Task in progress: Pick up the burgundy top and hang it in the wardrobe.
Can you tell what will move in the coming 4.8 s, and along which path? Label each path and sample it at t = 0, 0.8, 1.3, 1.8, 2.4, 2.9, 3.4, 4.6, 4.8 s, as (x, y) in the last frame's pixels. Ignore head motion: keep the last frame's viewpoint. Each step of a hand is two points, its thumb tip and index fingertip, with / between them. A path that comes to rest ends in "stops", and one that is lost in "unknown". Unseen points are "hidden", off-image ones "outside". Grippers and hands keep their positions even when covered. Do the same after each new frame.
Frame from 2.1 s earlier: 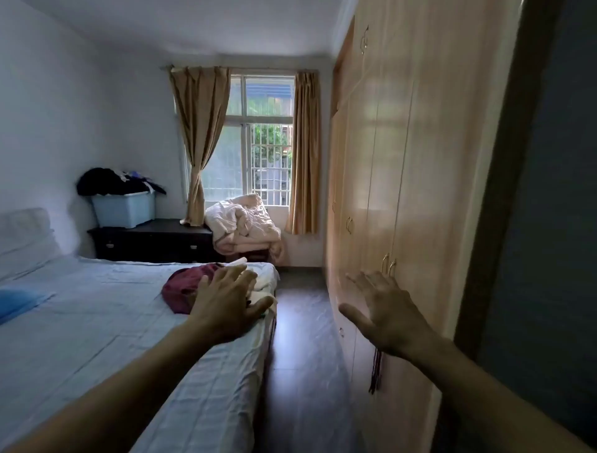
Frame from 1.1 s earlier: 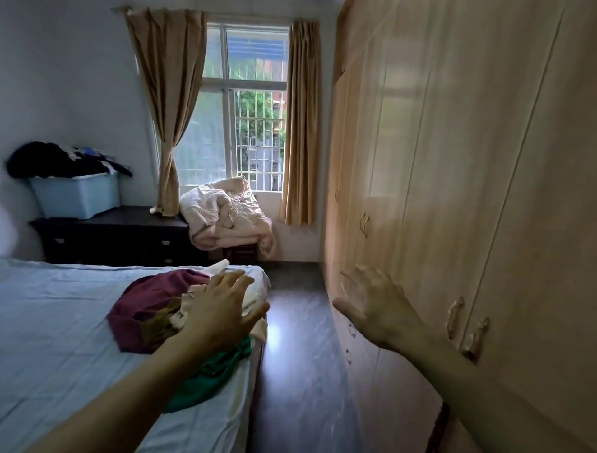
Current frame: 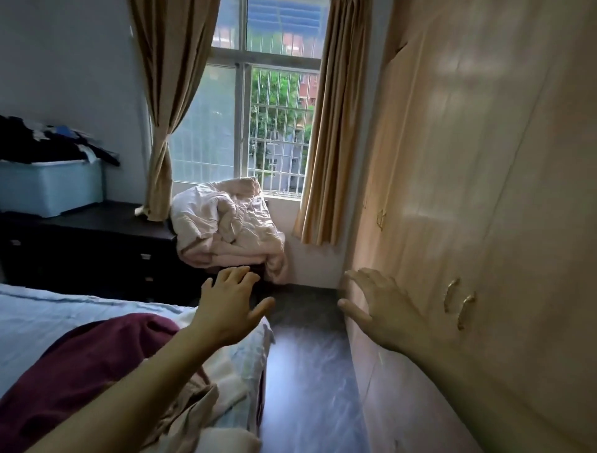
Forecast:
left hand: (271, 298)/(258, 275) (281, 240)/(269, 234) (260, 226)/(249, 221) (236, 222)/(223, 221) (224, 219)/(210, 219) (206, 237)/(191, 239) (183, 235)/(171, 237) (110, 262)/(91, 266) (103, 280)/(84, 286)
right hand: (340, 297)/(347, 269) (315, 238)/(316, 227) (286, 221)/(285, 213) (255, 213)/(250, 207) (234, 214)/(224, 209) (213, 222)/(200, 218) (188, 226)/(174, 225) (119, 250)/(104, 250) (109, 269)/(95, 271)

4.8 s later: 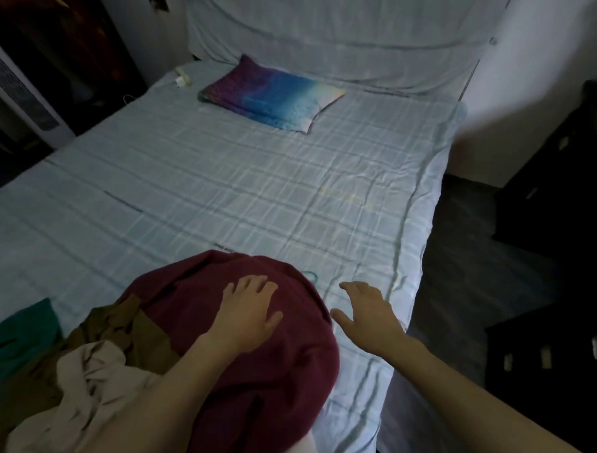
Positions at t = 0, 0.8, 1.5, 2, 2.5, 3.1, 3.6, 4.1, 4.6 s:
burgundy top on a teal hanger: (252, 360) (244, 323) (242, 330) (244, 335) (257, 311) (263, 251) (259, 401) hidden outside
left hand: (283, 309)/(277, 280) (294, 292)/(306, 266) (286, 291)/(291, 278) (272, 291)/(284, 284) (260, 248)/(270, 242) (178, 150)/(196, 128) outside unknown
right hand: (331, 308)/(341, 281) (305, 309)/(317, 284) (303, 310)/(303, 300) (306, 320)/(304, 295) (306, 284)/(298, 255) (323, 185)/(303, 144) (463, 48)/outside (558, 72)/outside unknown

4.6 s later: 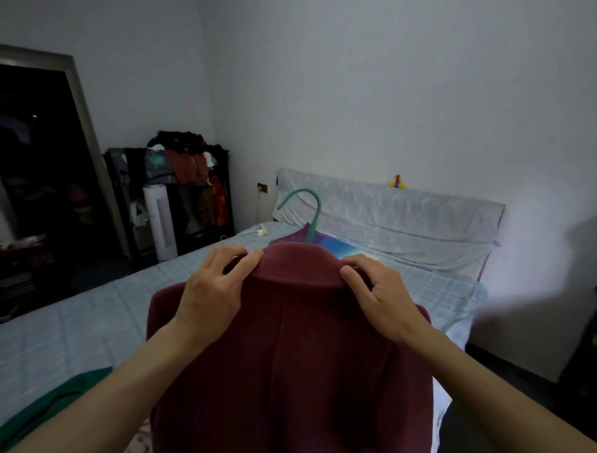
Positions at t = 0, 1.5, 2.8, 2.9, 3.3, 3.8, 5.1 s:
burgundy top on a teal hanger: (291, 360) outside hidden hidden hidden hidden hidden
left hand: (243, 267)/(254, 251) outside unknown
right hand: (341, 267)/(335, 266) (221, 321)/(218, 288) unknown

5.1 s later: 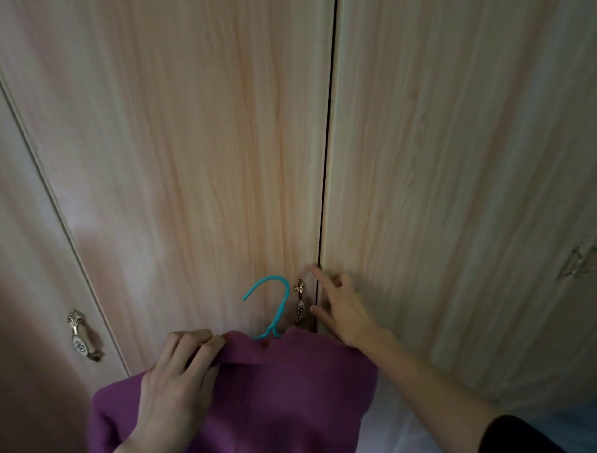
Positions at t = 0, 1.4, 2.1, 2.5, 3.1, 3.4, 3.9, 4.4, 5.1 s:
burgundy top on a teal hanger: (261, 397) outside outside outside outside outside outside (460, 445) (410, 378)
light wooden wardrobe door: (410, 196) (592, 226) outside outside outside outside stops
light wooden wardrobe door: (191, 196) (191, 196) (191, 196) (191, 196) (191, 196) (191, 196) (191, 196) (191, 196) (226, 139)
left hand: (217, 357)/(222, 337) (399, 412)/(409, 397) (530, 420)/(540, 397) (564, 399)/(574, 382) (591, 378)/outside (549, 360)/(550, 337) (462, 365)/(467, 342) (413, 353)/(395, 327) (330, 260)/(325, 234)
right hand: (312, 305)/(314, 263) outside/(550, 425) outside outside outside outside (590, 403)/outside (506, 353)/(502, 319) (468, 328)/(464, 293)

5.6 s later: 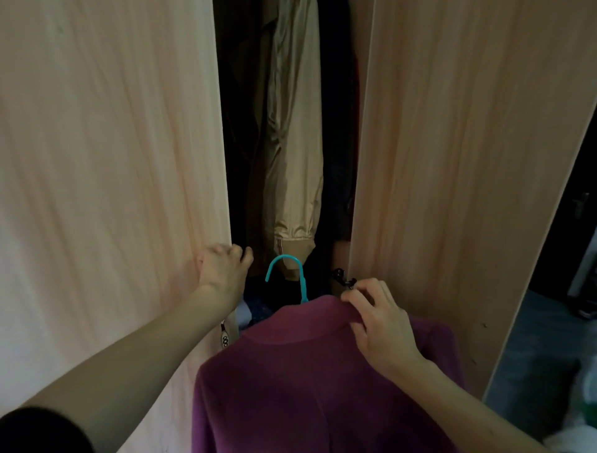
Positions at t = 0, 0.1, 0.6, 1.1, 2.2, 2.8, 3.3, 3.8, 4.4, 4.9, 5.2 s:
burgundy top on a teal hanger: (317, 388) (314, 394) (355, 448) outside hidden hidden hidden hidden outside outside (372, 322)
light wooden wardrobe door: (112, 201) (113, 206) (89, 224) (42, 250) hidden hidden hidden hidden hidden hidden hidden
left hand: (239, 282)/(250, 238) (239, 285)/(257, 243) (252, 328)/(281, 279) (249, 447)/(274, 362) unknown
right hand: (353, 330)/(343, 301) (355, 337)/(345, 306) (397, 358)/(390, 329) (446, 417)/(449, 394) outside outside outside unknown

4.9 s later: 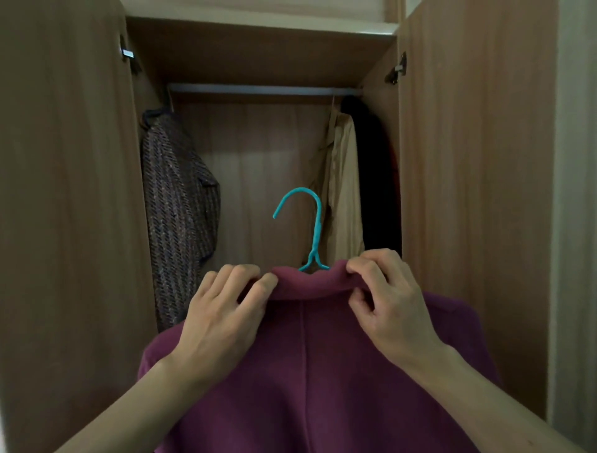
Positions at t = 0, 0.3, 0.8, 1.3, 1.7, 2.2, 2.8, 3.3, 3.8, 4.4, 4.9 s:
burgundy top on a teal hanger: (306, 369) (282, 314) (259, 254) (279, 217) (284, 187) (285, 172) (308, 147) (335, 151) (350, 159) (350, 169) (352, 176)
left hand: (259, 290)/(269, 276) (249, 244)/(255, 231) (239, 205)/(245, 194) (258, 173)/(260, 164) (265, 147)/(266, 138) (267, 138)/(267, 129) (294, 114)/(293, 104) (319, 127)/(318, 117) (334, 132)/(329, 120) (334, 153)/(332, 143) (344, 189)/(339, 179)
right hand: (358, 286)/(350, 262) (331, 240)/(320, 220) (300, 204)/(291, 190) (304, 173)/(297, 162) (303, 144)/(297, 134) (295, 132)/(293, 125) (314, 110)/(314, 104) (335, 126)/(332, 113) (334, 138)/(332, 118) (334, 165)/(331, 147) (348, 197)/(343, 177)

